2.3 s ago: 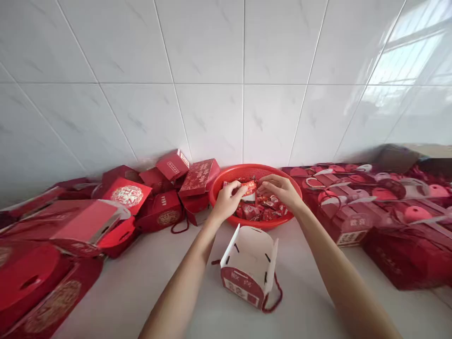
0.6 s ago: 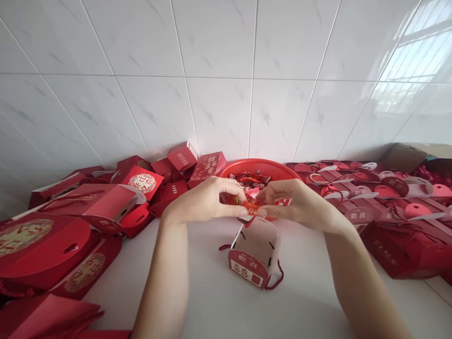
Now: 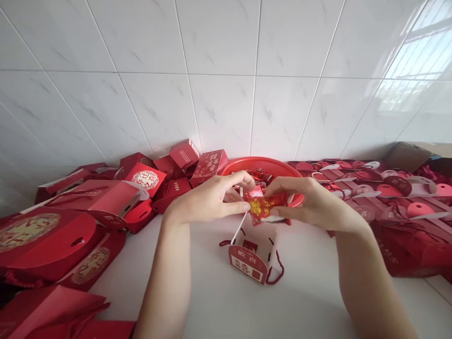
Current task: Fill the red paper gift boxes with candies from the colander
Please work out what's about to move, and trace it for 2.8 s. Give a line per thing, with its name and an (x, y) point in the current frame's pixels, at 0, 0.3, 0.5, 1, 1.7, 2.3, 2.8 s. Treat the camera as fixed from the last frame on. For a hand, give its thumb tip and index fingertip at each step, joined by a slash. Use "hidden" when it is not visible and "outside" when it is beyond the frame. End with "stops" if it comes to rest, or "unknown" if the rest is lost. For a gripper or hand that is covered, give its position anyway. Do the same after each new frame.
red gift box with cream label and rope handle: (253, 250) (253, 252) (254, 253) (260, 249) (272, 244) (273, 246) (272, 250)
red and yellow candy packet: (261, 205) (255, 232) (259, 242) (259, 242) hidden hidden hidden
left hand: (250, 208)/(259, 195) (238, 227)/(244, 220) (233, 222)/(243, 218) (243, 222)/(254, 222) (256, 231)/(266, 216) (254, 236)/(269, 217) (269, 254)/(269, 239)
right hand: (271, 210)/(263, 200) (266, 226)/(245, 229) (265, 226)/(242, 223) (289, 245)/(263, 214) (293, 236)/(282, 224) (295, 234)/(292, 222) (286, 230)/(285, 228)

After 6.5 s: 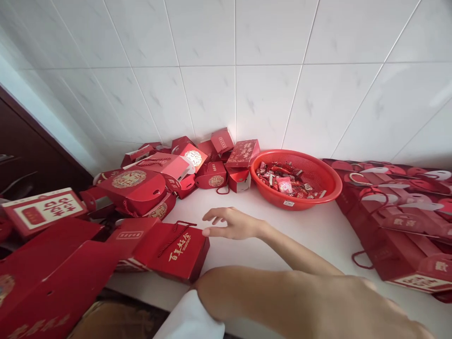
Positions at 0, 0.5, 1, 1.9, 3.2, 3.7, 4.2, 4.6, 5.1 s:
red gift box with gold emblem and rope handle: (177, 250) (194, 236) (275, 220) (269, 226) (274, 240) (280, 227) (287, 226) stops
right hand: (202, 235)/(200, 225) (202, 204)/(207, 207) (298, 173)/(280, 189) (275, 214)/(279, 224) unknown

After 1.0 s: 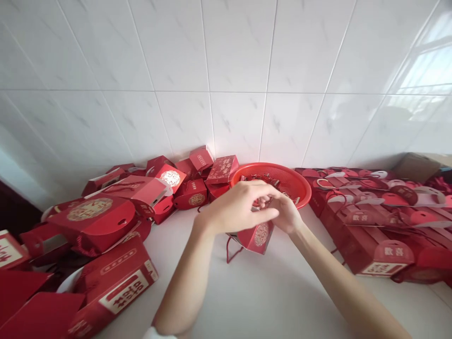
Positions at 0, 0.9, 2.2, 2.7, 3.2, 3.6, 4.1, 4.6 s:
red gift box with gold emblem and rope handle: (254, 234) (250, 241) (258, 254) (262, 240) (268, 238) stops
red and clear snack packet: hidden hidden hidden hidden hidden hidden (270, 195) (277, 182)
left hand: (279, 215)/(282, 209) (241, 213)/(250, 222) (238, 262)/(248, 223) (245, 235)/(253, 213) (252, 212)/(255, 205) (251, 195)/(255, 194) (255, 203)/(263, 193) (262, 186)/(264, 172)
right hand: (270, 186)/(258, 202) (254, 227)/(259, 237) unknown

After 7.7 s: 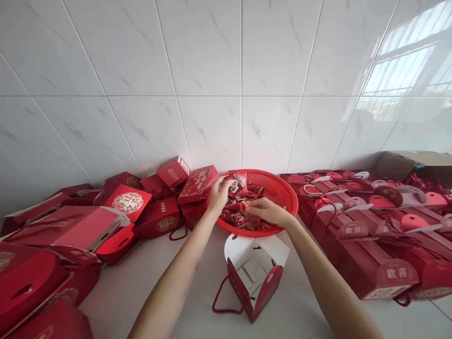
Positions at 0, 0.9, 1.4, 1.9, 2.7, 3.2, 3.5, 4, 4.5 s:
red and clear snack packet: (238, 185) (239, 187) (240, 187) (236, 182) (242, 188) (248, 184) (257, 200) (271, 210) (254, 281)
small red and gold candy: hidden hidden hidden hidden (264, 183) (248, 281) (248, 281) (248, 281) hidden
left hand: (233, 179)/(234, 179) (234, 182)/(235, 183) (234, 182)/(235, 182) (230, 179)/(232, 179) (240, 182)/(239, 180) (243, 182)/(242, 181) (255, 197)/(257, 192) (252, 250)/(255, 245) (234, 264)/(236, 245)
right hand: (243, 206)/(248, 214) (257, 218)/(250, 213) (253, 222)/(236, 220) (249, 206)/(237, 202) (263, 186)/(266, 179) (252, 217)/(254, 220) (258, 200)/(262, 193) (271, 205)/(276, 207) (262, 241)/(259, 236)

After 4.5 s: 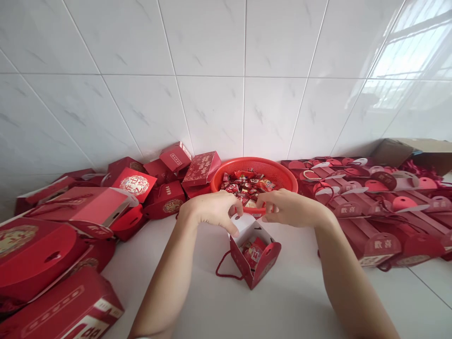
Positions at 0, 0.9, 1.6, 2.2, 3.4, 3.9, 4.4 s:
red gift box with gold emblem and rope handle: (254, 252) (254, 255) (256, 259) (258, 260) (264, 254) (264, 250) hidden
right hand: (263, 218)/(261, 214) (279, 258)/(256, 234) (272, 281)/(267, 256) (267, 269)/(256, 238) (266, 254)/(261, 244) (260, 233)/(258, 228) unknown

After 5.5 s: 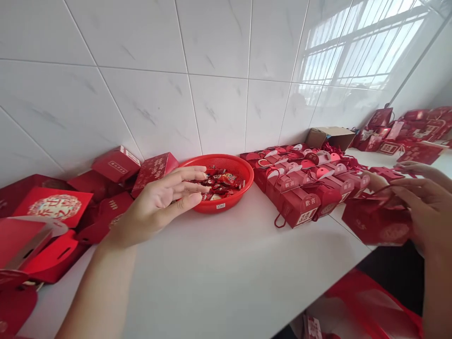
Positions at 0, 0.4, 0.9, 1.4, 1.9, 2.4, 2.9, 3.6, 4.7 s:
red gift box with gold emblem and rope handle: (376, 219) (360, 207) hidden hidden hidden hidden hidden hidden hidden
red gift box with cream lettered panel: outside outside outside outside outside (106, 278) (137, 264) (189, 252) (190, 256)
left hand: (204, 195)/(207, 177) (207, 201)/(211, 182) (214, 207)/(219, 190) (248, 257)/(259, 245) outside/(260, 312) (241, 313)/(252, 290) (149, 217)/(162, 199) (178, 262)/(190, 236) (204, 217)/(207, 210)
right hand: (380, 183)/(394, 183) (368, 175)/(373, 183) unknown

